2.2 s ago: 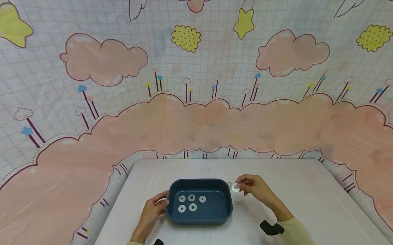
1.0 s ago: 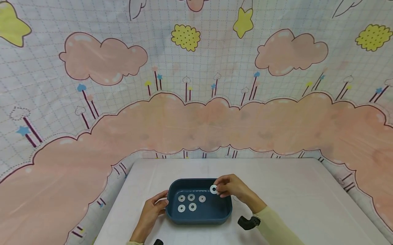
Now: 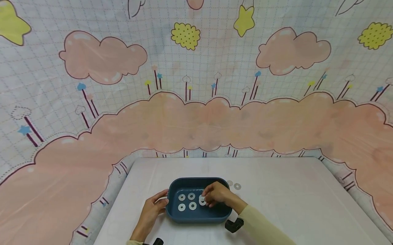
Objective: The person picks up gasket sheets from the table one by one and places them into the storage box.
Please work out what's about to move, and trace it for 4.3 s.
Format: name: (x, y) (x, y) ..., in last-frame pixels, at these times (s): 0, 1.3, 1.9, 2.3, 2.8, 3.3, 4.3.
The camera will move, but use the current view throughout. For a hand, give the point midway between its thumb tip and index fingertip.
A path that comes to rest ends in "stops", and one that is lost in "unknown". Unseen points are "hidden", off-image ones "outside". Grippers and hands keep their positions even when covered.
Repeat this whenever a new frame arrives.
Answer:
right hand: (199, 198) (200, 198) (205, 192) (214, 185) (224, 179) (234, 179) (236, 179)

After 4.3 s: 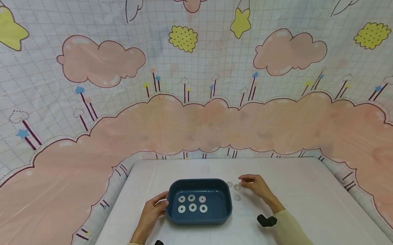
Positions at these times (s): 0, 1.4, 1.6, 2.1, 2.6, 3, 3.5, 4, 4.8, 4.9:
silver ring gasket: (238, 187) (238, 187) (238, 188) (239, 189) (241, 187) (242, 187) (239, 185) (236, 183) (222, 185) (220, 185)
right hand: (235, 181) (233, 188) (234, 188) (235, 186) (238, 185) (239, 185) (235, 183) (233, 181) (219, 182) (218, 182)

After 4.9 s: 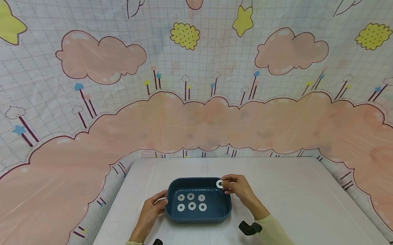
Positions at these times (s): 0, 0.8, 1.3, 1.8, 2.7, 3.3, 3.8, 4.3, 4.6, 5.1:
silver ring gasket: (220, 184) (214, 186) (212, 188) (213, 189) (211, 194) stops
right hand: (217, 181) (211, 183) (209, 185) (210, 187) (217, 181) (226, 179) (234, 181) (234, 185) (235, 187) (234, 192)

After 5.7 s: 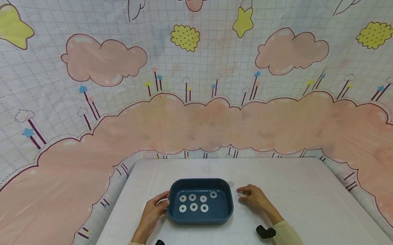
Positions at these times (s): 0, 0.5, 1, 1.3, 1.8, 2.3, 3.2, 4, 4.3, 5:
silver ring gasket: (239, 197) (239, 197) (239, 196) (239, 196) (240, 197) (242, 192) (232, 185) (221, 193) (218, 195) (211, 205)
right hand: (234, 195) (233, 196) (235, 196) (235, 196) (237, 195) (239, 190) (230, 181) (217, 189) (215, 192) (218, 193)

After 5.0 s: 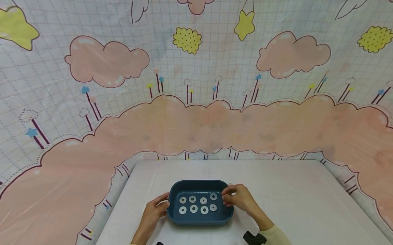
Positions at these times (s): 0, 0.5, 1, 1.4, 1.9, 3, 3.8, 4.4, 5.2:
right hand: (219, 195) (224, 187) (229, 178) (230, 174) (229, 178) (228, 185) (233, 184) (233, 180) (221, 184)

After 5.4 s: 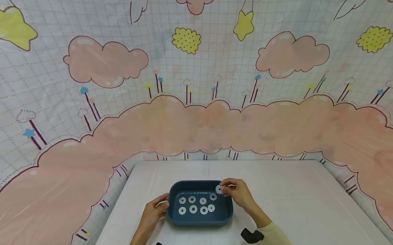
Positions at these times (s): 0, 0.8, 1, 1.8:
silver ring gasket: (219, 189) (201, 203) (198, 205) (197, 215)
right hand: (216, 187) (198, 200) (196, 202) (194, 212)

